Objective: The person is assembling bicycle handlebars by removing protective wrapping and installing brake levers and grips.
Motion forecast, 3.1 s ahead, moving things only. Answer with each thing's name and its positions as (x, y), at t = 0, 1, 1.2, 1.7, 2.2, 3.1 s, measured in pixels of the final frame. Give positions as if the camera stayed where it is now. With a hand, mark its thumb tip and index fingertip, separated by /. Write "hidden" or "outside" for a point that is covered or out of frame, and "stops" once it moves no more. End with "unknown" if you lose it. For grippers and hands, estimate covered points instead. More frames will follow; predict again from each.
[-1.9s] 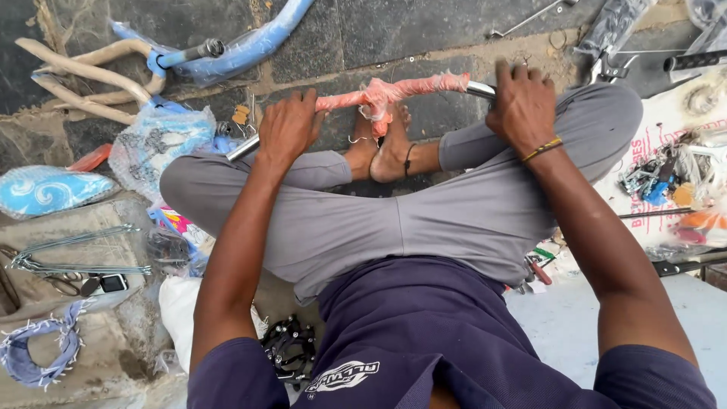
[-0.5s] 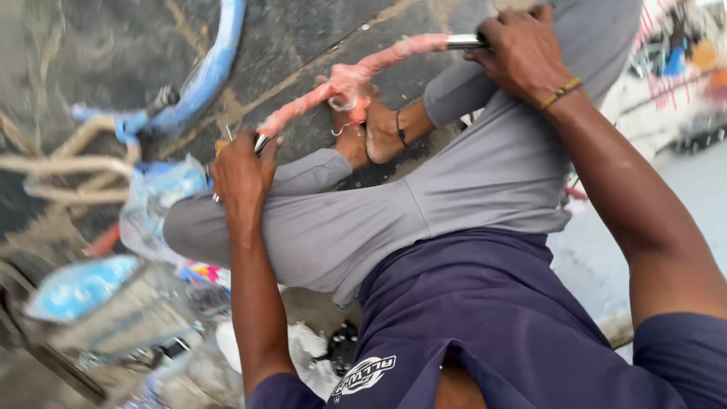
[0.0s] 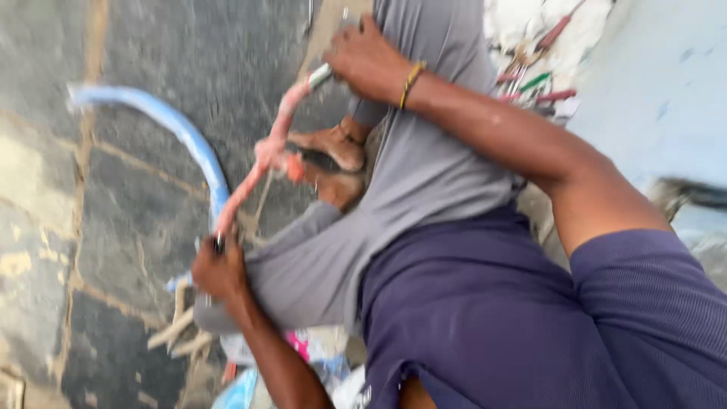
chrome handlebar with orange wrapping: (270, 151) (322, 195) (330, 195) (313, 158) stops
black and silver brake lever: hidden hidden hidden (370, 176) (248, 284) (295, 228)
black and silver brake lever: hidden hidden hidden (393, 184) (452, 60) (429, 67)
left hand: (234, 232)/(219, 243) (280, 266)/(263, 270) (293, 270)/(271, 273) (387, 205)/(380, 193) (275, 258)/(268, 258) (282, 238)/(286, 229)

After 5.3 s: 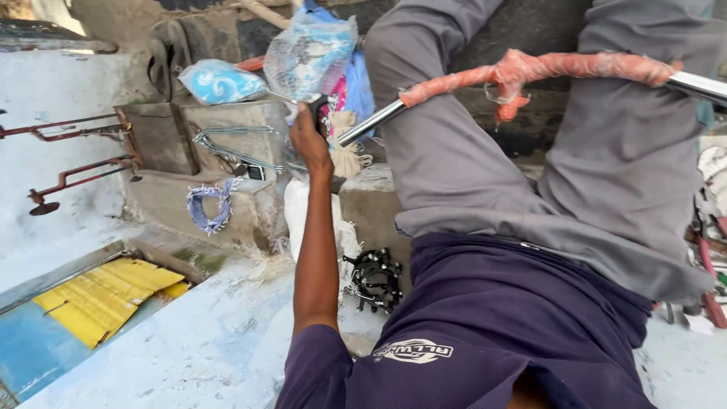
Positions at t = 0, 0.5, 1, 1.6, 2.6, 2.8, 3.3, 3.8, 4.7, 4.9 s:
black and silver brake lever: (307, 108) (329, 106) (324, 100) (365, 73) (385, 73) stops
black and silver brake lever: outside outside outside outside outside outside outside (554, 84) (553, 102) (566, 74)
small metal hex key: hidden hidden hidden hidden hidden hidden hidden hidden outside (660, 139)
left hand: (299, 104)/(319, 104) (316, 109)/(340, 109) (312, 107)/(327, 96) (348, 83)/(357, 81) (314, 108)/(299, 106) (488, 93)/(490, 81) (726, 159)/outside (504, 63)/(573, 95) (531, 93)/(587, 99) (550, 94)/(580, 81)

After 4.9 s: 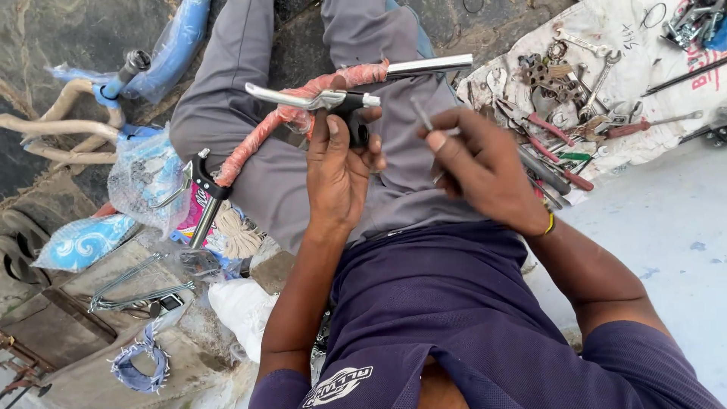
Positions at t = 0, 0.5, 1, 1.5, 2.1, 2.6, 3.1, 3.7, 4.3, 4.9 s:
black and silver brake lever: (332, 102) (347, 117) (360, 120) (349, 113) (411, 102) (418, 128) (392, 132) (393, 130) (399, 130) (383, 144)
small metal hex key: (421, 116) (372, 146) (377, 148) hidden hidden hidden hidden hidden hidden hidden
left hand: (330, 122)/(347, 100) (340, 138)/(332, 128) (358, 139)/(346, 134) (336, 135)/(335, 127) (382, 127)/(392, 122) (394, 144)/(405, 142) (379, 152)/(386, 145) (380, 150)/(387, 146) (384, 151)/(391, 145) (382, 161)/(398, 143)
right hand: (436, 138)/(427, 137) (390, 160)/(382, 168) (401, 166)/(390, 142) (519, 94)/(535, 77) (497, 78)/(463, 83) (452, 131)/(441, 124) (428, 128)/(415, 121) (452, 103)/(420, 117) (450, 105)/(421, 118) (412, 133)/(408, 136)

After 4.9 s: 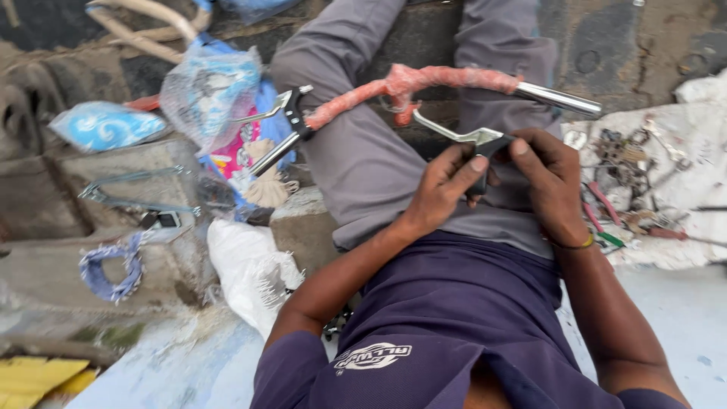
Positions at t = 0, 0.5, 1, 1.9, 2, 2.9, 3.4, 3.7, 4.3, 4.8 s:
chrome handlebar with orange wrapping: (402, 81) (412, 78) (425, 75) (399, 67) (396, 68) (403, 60) (421, 64) stops
black and silver brake lever: (479, 142) (210, 154) (275, 88) (212, 49) (212, 43) (217, 40) hidden hidden hidden hidden
left hand: (471, 157)/(487, 147) (212, 167)/(224, 154) (289, 105)/(292, 96) outside outside outside outside outside outside outside
right hand: (516, 142)/(502, 144) (597, 101)/(606, 95) (565, 113)/(590, 98) (535, 95)/(543, 86) (534, 95)/(542, 88) (538, 93)/(547, 88) (681, 53)/(624, 58) outside/(709, 55) outside outside

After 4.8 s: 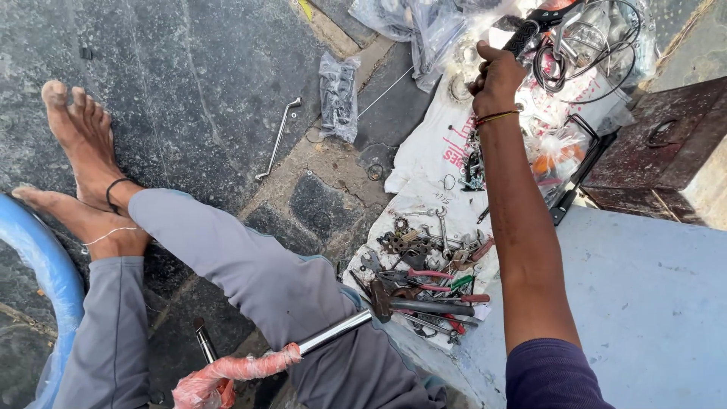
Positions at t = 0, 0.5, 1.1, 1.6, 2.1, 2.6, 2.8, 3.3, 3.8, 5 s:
chrome handlebar with orange wrapping: (199, 387) (199, 387) (199, 387) (199, 387) (199, 387) (236, 390) (234, 364) (244, 357) (250, 367) (250, 383)
black and silver brake lever: hidden hidden outside outside outside (412, 327) (388, 295) (372, 297) (373, 315) (339, 382)
handlebar with black grip and cables: (551, 14) (551, 33) hidden hidden hidden hidden (414, 340) stops
left hand: (73, 155)/(61, 155) (18, 180)/(84, 164) outside outside outside outside outside/(221, 401) (234, 388)/(243, 378) (231, 399)/(241, 391) outside
right hand: (482, 42)/(491, 58) (478, 59)/(481, 73) unknown

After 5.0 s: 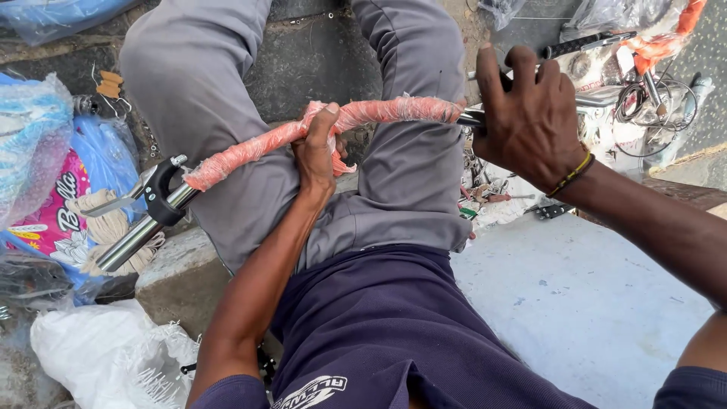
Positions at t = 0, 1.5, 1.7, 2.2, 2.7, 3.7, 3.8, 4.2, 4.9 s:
chrome handlebar with orange wrapping: (319, 118) (310, 122) (305, 124) (309, 125) (314, 125) (296, 117) (281, 112) (317, 114) (340, 100)
black and silver brake lever: (154, 190) (154, 190) (154, 190) (154, 190) (154, 190) (154, 190) (154, 190) (154, 190) (218, 158)
black and silver brake lever: (503, 85) (447, 75) (445, 80) (450, 87) (455, 94) (490, 93) stops
left hand: (331, 107)/(334, 115) (326, 108)/(325, 117) (326, 105)/(326, 116) (327, 110)/(327, 118) (332, 111)/(330, 120) (307, 99)/(312, 112) (298, 100)/(307, 112) (326, 106)/(330, 112) (212, 138)/(160, 110)
right hand: (487, 126)/(483, 58) (485, 121)/(521, 76) (452, 118)/(479, 63) (436, 137)/(451, 60) (436, 144)/(446, 69) (486, 162)/(489, 159) (469, 155)/(472, 158) (469, 144)/(472, 150) (508, 124)/(495, 131)

